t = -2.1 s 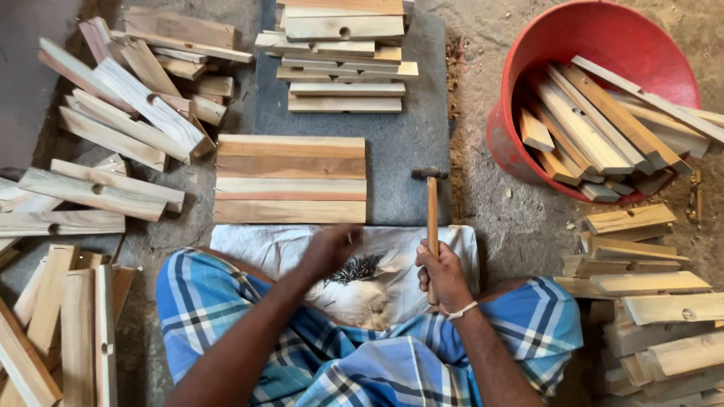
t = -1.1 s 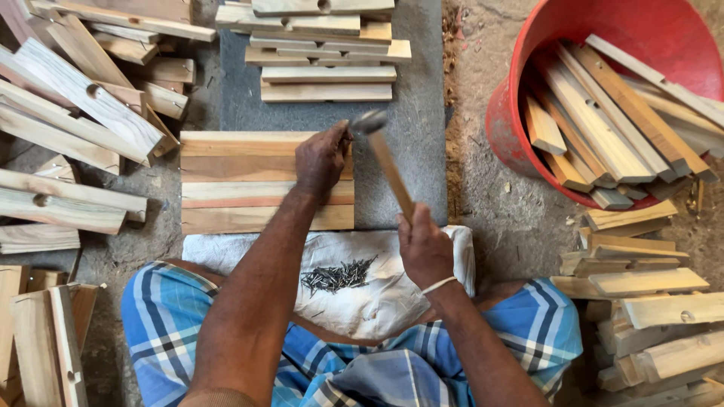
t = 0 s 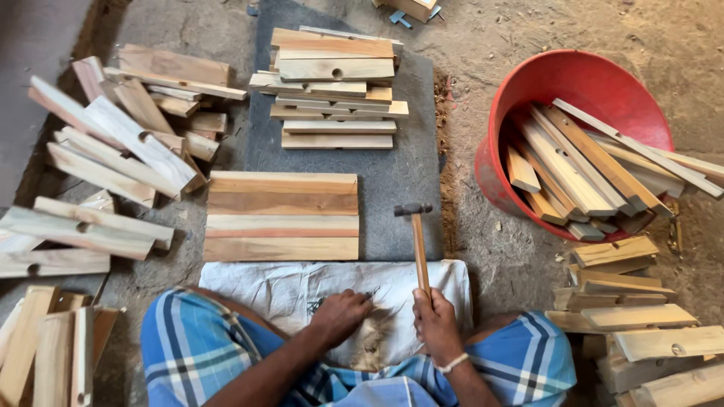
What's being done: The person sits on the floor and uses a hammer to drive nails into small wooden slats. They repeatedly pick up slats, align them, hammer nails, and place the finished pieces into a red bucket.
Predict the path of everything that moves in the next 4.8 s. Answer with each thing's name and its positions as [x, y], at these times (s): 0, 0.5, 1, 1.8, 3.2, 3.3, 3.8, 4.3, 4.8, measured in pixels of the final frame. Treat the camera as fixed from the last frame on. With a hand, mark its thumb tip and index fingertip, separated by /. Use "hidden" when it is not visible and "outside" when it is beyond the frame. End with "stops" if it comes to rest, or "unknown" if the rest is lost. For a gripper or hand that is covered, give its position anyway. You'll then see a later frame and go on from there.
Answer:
hammer with wooden handle: [420, 251] [414, 246] [413, 250] [388, 235] [405, 240] [407, 240] [409, 249] [415, 248] [420, 246]
left hand: [363, 312]/[370, 306] [354, 302]/[356, 300] [329, 206]/[335, 200] [356, 204]/[355, 188] [349, 290]/[349, 282] [348, 269]/[344, 267] [354, 222]/[355, 203] [347, 221]/[348, 196] [334, 250]/[340, 203]
right hand: [418, 292]/[416, 304] [407, 279]/[410, 293] [403, 281]/[405, 291] [397, 270]/[411, 265] [400, 275]/[400, 285] [399, 276]/[398, 289] [406, 279]/[406, 295] [414, 294]/[423, 283] [416, 288]/[415, 298]

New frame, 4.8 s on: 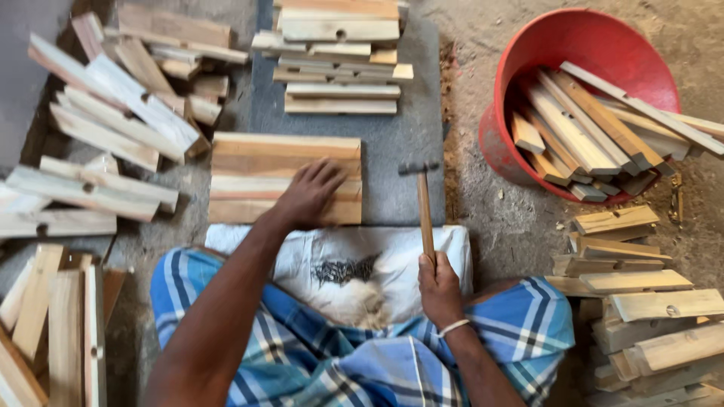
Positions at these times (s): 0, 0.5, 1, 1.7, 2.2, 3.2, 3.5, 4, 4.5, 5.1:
hammer with wooden handle: [425, 215] [415, 219] [417, 219] [417, 220] [383, 229] hidden hidden hidden [192, 357] [192, 357]
set of five wooden slats: [286, 179] [275, 170] [275, 170] [275, 170] [275, 170] [286, 168] [292, 165] [206, 157] outside [134, 351]
left hand: [340, 219]/[346, 171] [343, 256]/[360, 238] [360, 263]/[355, 252] [347, 192]/[346, 174] [351, 200]/[349, 178] [237, 159]/[209, 141] [255, 147]/[212, 140] [182, 170]/[125, 150] outside [176, 380]/[162, 391]
right hand: [421, 256]/[420, 267] [401, 252]/[405, 261] [397, 248]/[400, 255] [410, 248]/[408, 260] [396, 264]/[411, 261] [392, 205]/[414, 172] [348, 165]/[374, 144] [312, 146]/[341, 100] [83, 322]/[52, 242] [214, 256]/[209, 207]

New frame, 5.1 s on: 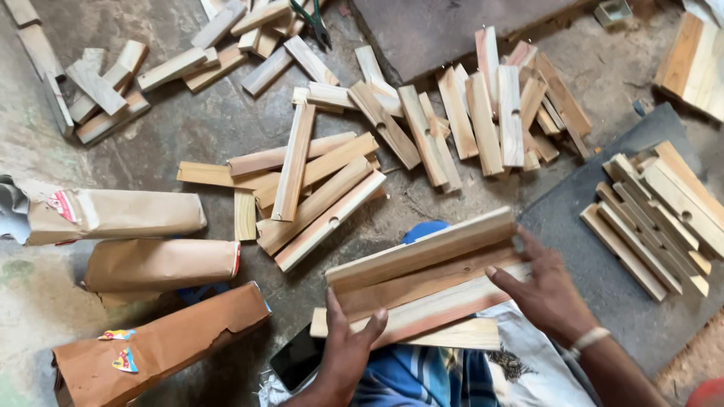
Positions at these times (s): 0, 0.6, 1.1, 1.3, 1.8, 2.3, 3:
set of five wooden slats: [424, 283] [411, 301] [406, 297] [398, 311] [400, 345] stops
pale wooden slat: [293, 161] [293, 161] [293, 161] [293, 161] [296, 153] [272, 146] [300, 128]
yellowish wooden slat: [319, 170] [319, 170] [319, 170] [319, 170] [319, 170] [319, 170] [271, 137]
left hand: [377, 306]/[330, 288] [377, 311]/[378, 253] [398, 292]/[391, 241] [393, 324]/[386, 284] [315, 180]/[282, 153] [272, 174]/[258, 132] [230, 175]/[237, 158]
right hand: [486, 269]/[501, 232] [469, 299]/[487, 292] [460, 304]/[483, 293] [421, 349]/[457, 290] [416, 368]/[411, 309] [418, 369]/[410, 305] [415, 369]/[409, 303]

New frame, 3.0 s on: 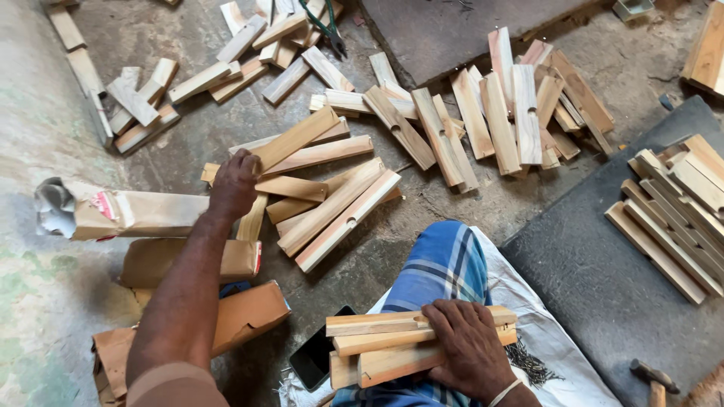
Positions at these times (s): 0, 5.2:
left hand: [251, 180]/[257, 164] [433, 355]/[447, 339]
right hand: [432, 369]/[424, 302] outside

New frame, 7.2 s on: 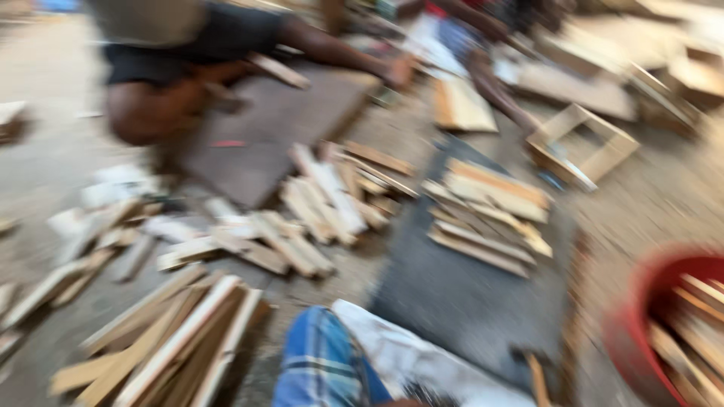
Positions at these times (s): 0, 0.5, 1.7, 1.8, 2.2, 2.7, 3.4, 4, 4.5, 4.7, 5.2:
bundle of wooden slats: [609, 331] [522, 309] [434, 292] [433, 294] [427, 318] [416, 300] [419, 299] [421, 299] [425, 306] [426, 311] [435, 286]
bundle of yellow wooden slats: hidden hidden hidden hidden hidden [710, 383] [700, 382] [708, 378] [583, 330] [478, 284] [452, 263]
right hand: [656, 350]/[656, 328] [496, 342]/[501, 331] [464, 330]/[480, 296] [467, 341]/[477, 309] [449, 345]/[449, 320] [651, 343]/[685, 335] [688, 381]/[713, 385] [702, 404]/outside [606, 388]/[627, 365] [508, 324]/[513, 300] [511, 304]/[518, 293]

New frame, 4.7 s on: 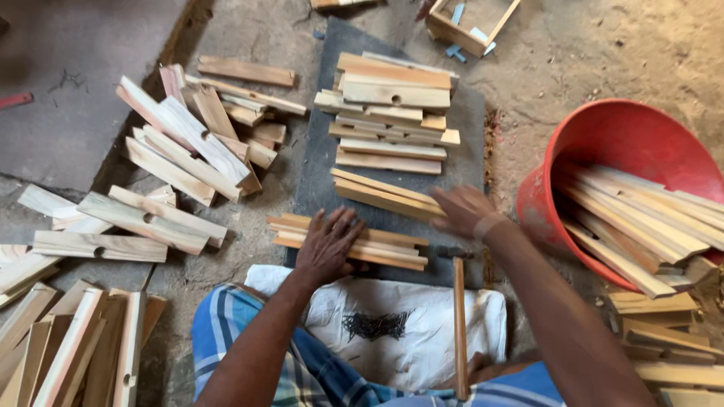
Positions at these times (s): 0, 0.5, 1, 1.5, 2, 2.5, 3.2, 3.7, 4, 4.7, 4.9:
hammer with wooden handle: [459, 319] [459, 319] [456, 303] [453, 302] [452, 302] [431, 299] [414, 295] [421, 296] [427, 283] [409, 282] [456, 285]
bundle of wooden slats: [348, 241] [353, 210] [355, 194] stops
bundle of yellow wooden slats: [396, 194] [364, 180] [368, 168] stops
notched orange-toned wooden slat: hidden hidden [359, 233] [338, 257] [326, 262] [309, 259] stops
left hand: [363, 268]/[361, 218] [363, 230]/[369, 192] [369, 248]/[369, 226] [342, 245]/[349, 226] [334, 257]/[336, 224] [369, 299]/[376, 286] [380, 305]/[381, 295] [377, 240]/[378, 223] [378, 245]/[375, 224] [379, 243]/[376, 221] [378, 254]/[367, 214]
right hand: [433, 224]/[435, 198] [433, 205]/[438, 189] [444, 339]/[457, 314] [442, 316]/[440, 306] [435, 319]/[435, 314] [425, 317]/[423, 325] [408, 321]/[406, 316] [419, 318]/[410, 319] [427, 322]/[432, 313] [422, 317]/[434, 314] [440, 322]/[451, 311]

